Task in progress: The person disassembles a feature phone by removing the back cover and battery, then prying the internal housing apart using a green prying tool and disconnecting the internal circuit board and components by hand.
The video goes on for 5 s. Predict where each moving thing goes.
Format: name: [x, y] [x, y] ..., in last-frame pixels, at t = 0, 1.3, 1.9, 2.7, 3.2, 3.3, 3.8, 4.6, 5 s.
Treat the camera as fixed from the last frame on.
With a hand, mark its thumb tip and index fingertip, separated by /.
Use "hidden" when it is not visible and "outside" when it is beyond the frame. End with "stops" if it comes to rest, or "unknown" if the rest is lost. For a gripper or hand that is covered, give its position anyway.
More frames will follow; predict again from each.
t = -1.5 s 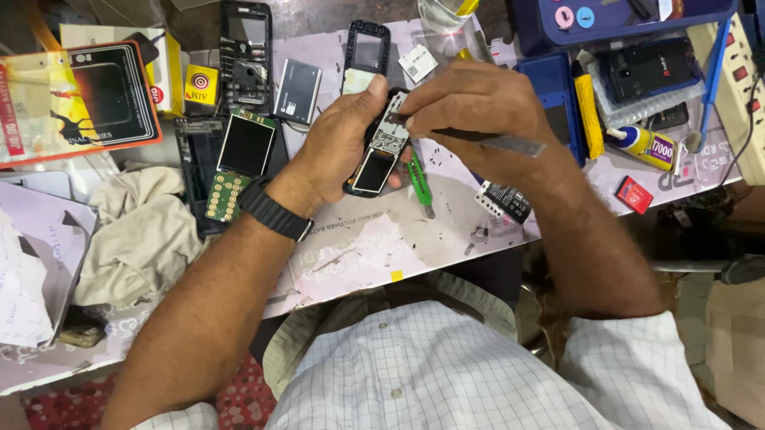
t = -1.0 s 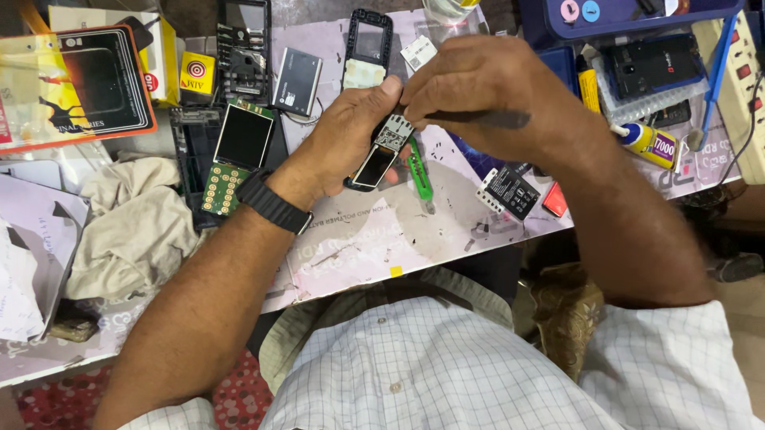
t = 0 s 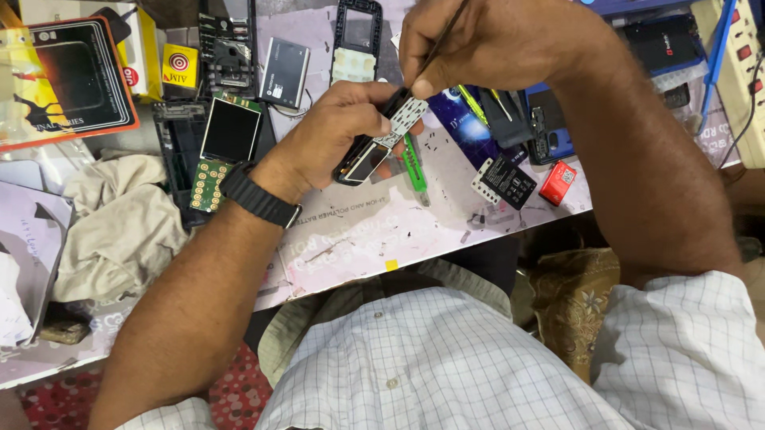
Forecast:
black feature phone with exposed white keypad board: [382, 137] [385, 149] [387, 140] [362, 137] [365, 138] [363, 140] [363, 147] [362, 127] [406, 119]
flat dark metal blade: [442, 38] [496, 62] [485, 59] [461, 55] [460, 59] [460, 62] [490, 91] [525, 39] [458, 61]
left hand: [384, 125]/[422, 111] [394, 166]/[421, 111] [383, 145]/[419, 106] [342, 70]/[383, 85] [348, 73]/[384, 105] [344, 74]/[381, 108] [335, 73]/[372, 135] [328, 61]/[366, 100] [443, 157]/[397, 115]
right hand: [412, 95]/[410, 84] [442, 124]/[437, 110] [440, 98]/[437, 85] [410, 83]/[415, 70] [409, 84]/[412, 71] [408, 83]/[416, 75] [431, 112]/[445, 103] [495, 37]/[463, 69] [438, 87]/[423, 98]

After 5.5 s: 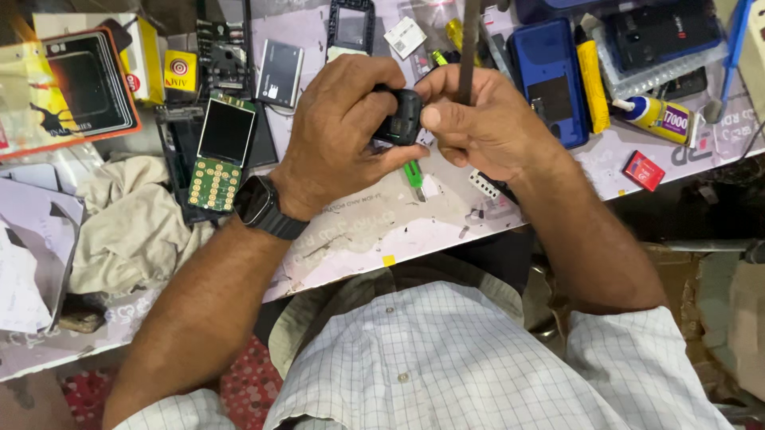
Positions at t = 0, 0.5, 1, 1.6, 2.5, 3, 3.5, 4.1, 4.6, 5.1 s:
black feature phone with exposed white keypad board: [398, 117] [392, 113] [387, 113] [393, 112] [399, 106] [400, 107] [403, 102] [407, 98] stops
flat dark metal blade: [467, 54] [468, 62] [471, 49] [487, 52] [530, 61] [533, 58] [536, 53] [546, 39] [544, 37] [545, 33]
left hand: [426, 160]/[389, 112] [422, 149]/[382, 110] [403, 142]/[388, 112] [408, 137]/[386, 97] [408, 135]/[351, 46] [411, 138]/[351, 49] [407, 138]/[392, 103] [413, 145]/[391, 116] [413, 147]/[395, 115] [414, 141]/[396, 113]
right hand: [432, 107]/[418, 101] [416, 107]/[412, 84] [432, 88]/[414, 80] [429, 100]/[427, 83] [472, 95]/[466, 76] [471, 95]/[465, 75] [471, 91]/[464, 74] [471, 81]/[465, 67] [471, 80]/[469, 64] [464, 79]/[467, 65]

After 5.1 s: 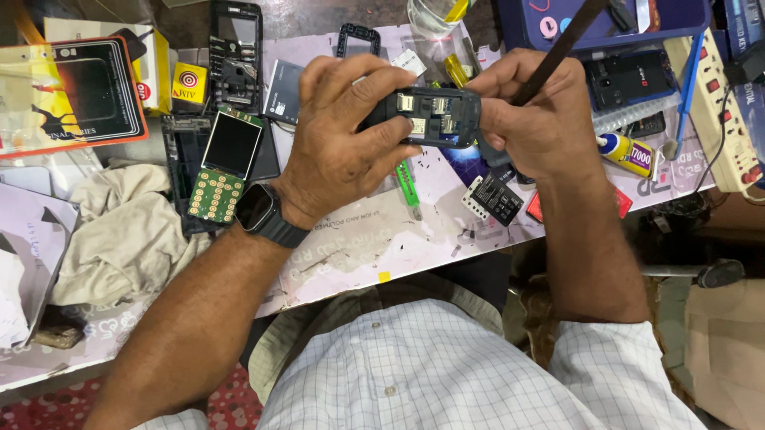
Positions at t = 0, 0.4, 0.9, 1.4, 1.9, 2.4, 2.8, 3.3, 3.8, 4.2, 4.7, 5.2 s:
black feature phone with exposed white keypad board: [417, 116] [414, 93] [383, 100] [372, 104] [375, 107] [378, 115] [394, 121] [399, 129] [398, 130] [396, 132] [396, 130] [399, 136]
flat dark metal blade: [544, 72] [541, 102] [441, 213] [438, 212] [440, 211] [548, 129] [521, 75] [457, 97] [443, 92] [459, 56] [453, 134] [524, 104]
left hand: [422, 161]/[408, 134] [363, 83]/[354, 101] [392, 115]/[354, 91] [372, 132]/[359, 71] [373, 134]/[364, 76] [384, 138]/[366, 87] [389, 146]/[386, 89] [393, 150]/[396, 92] [388, 149]/[397, 94] [388, 153]/[396, 97] [387, 156]/[396, 93] [380, 163]/[407, 93]
right hand: [470, 106]/[473, 95] [469, 102]/[478, 87] [416, 152]/[417, 143] [406, 162]/[406, 150] [405, 163]/[404, 159] [524, 122]/[470, 133] [488, 83]/[446, 86] [425, 106]/[405, 64] [424, 110]/[408, 76] [427, 112]/[433, 84] [433, 162]/[428, 143] [468, 112]/[458, 116]

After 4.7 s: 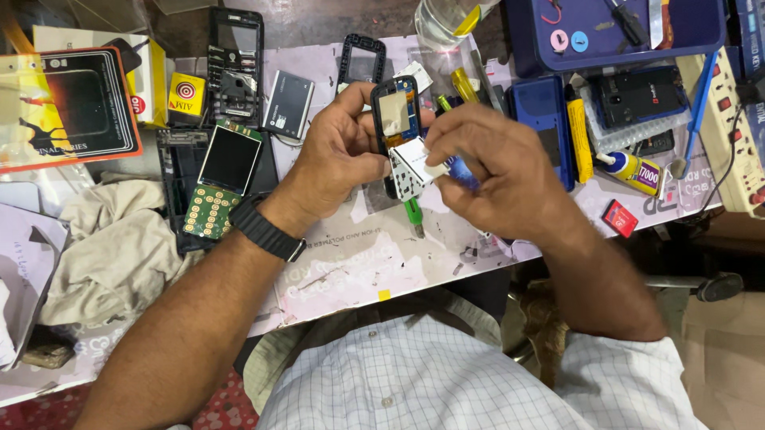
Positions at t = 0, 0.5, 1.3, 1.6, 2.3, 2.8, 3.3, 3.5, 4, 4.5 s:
black feature phone with exposed white keypad board: [400, 139] [403, 146] [393, 153] [375, 116] [372, 120] [372, 118] [374, 130] [379, 129] stops
flat dark metal blade: [460, 149] [534, 123] [491, 173] [449, 194] [398, 219] stops
green utility knife: [412, 211] [412, 211] [412, 211] [412, 211] [412, 211] [414, 192] [548, 154] [543, 123] [528, 104] [509, 100]
left hand: [391, 165]/[402, 100] [384, 173]/[413, 101] [372, 177]/[408, 114] [351, 146]/[380, 86] [354, 147]/[379, 86] [355, 152]/[383, 77] [352, 156]/[385, 84] [355, 156]/[393, 86] [369, 161]/[397, 87] [366, 160]/[392, 86]
right hand: [439, 174]/[434, 157] [477, 125]/[466, 129] [469, 178]/[462, 165] [440, 211]/[455, 167] [414, 200]/[429, 177] [397, 200]/[408, 154] [493, 159]/[497, 146] [481, 134]/[493, 105] [470, 112]/[484, 95] [465, 105]/[468, 97]

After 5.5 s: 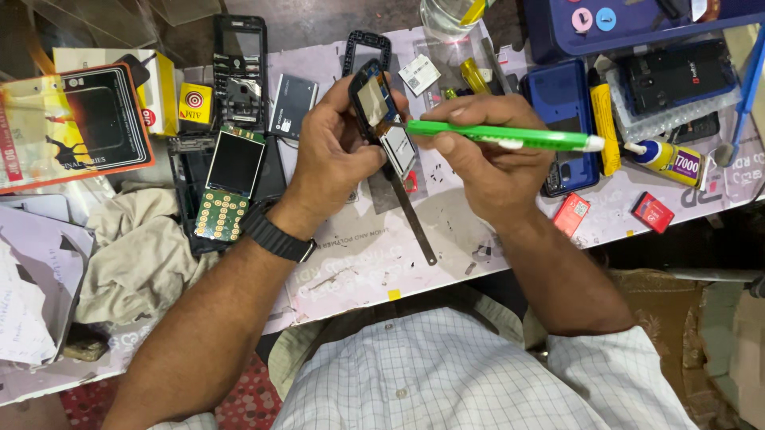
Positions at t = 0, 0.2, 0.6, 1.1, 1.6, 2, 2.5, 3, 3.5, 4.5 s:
black feature phone with exposed white keypad board: [382, 122] [379, 119] [371, 105] [374, 105] [380, 121] [373, 118] [366, 125] [374, 126] [366, 120] [367, 122]
green utility knife: [500, 135] [550, 109] [437, 134] [454, 123] [560, 113] [490, 142] [433, 190] [438, 191] [439, 187] [445, 177]
left hand: [376, 150]/[391, 85] [373, 155]/[388, 77] [369, 142]/[371, 64] [375, 147]/[380, 65] [389, 152]/[398, 75] [364, 123]/[393, 79] [344, 136]/[389, 105] [358, 147]/[400, 115] [342, 126]/[388, 99] [340, 121]/[388, 105]
right hand: [448, 134]/[466, 116] [490, 118]/[486, 104] [386, 171]/[418, 115] [397, 160]/[412, 122] [512, 116]/[470, 116] [425, 135]/[433, 117] [395, 172]/[395, 154] [396, 161]/[394, 152] [392, 168]/[402, 157] [393, 161]/[402, 154]

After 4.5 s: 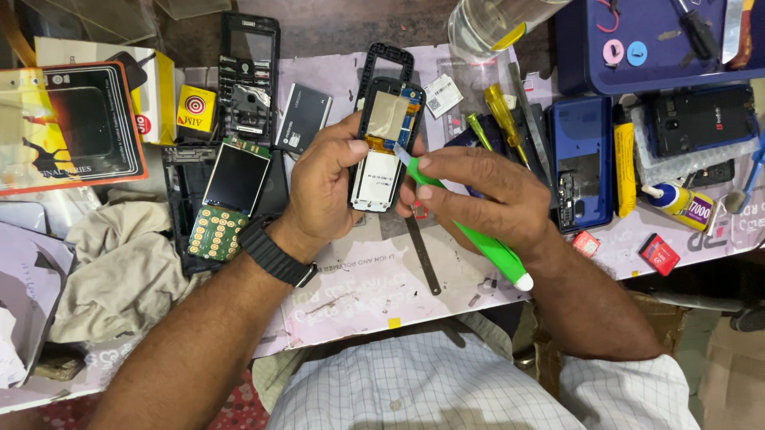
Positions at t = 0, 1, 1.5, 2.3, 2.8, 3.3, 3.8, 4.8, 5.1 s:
black feature phone with exposed white keypad board: [384, 146] [386, 146] [386, 148] [387, 146] [387, 146] [385, 142] [372, 134] [388, 147] [390, 149]
green utility knife: [466, 221] [474, 205] [476, 202] [472, 201] [474, 198] [516, 170] [472, 195] [429, 205] [429, 205]
left hand: [355, 143]/[407, 129] [359, 134]/[414, 133] [358, 133]/[412, 133] [360, 133]/[409, 130] [360, 132]/[409, 123] [359, 130]/[409, 120] [340, 118]/[398, 108] [359, 133]/[411, 119] [366, 136]/[419, 127]
right hand: [410, 193]/[423, 193] [423, 186]/[433, 186] [422, 182]/[431, 181] [423, 182]/[431, 181] [424, 174]/[431, 174] [455, 157]/[467, 145] [454, 168]/[450, 147] [412, 155]/[402, 139] [416, 156]/[408, 140]

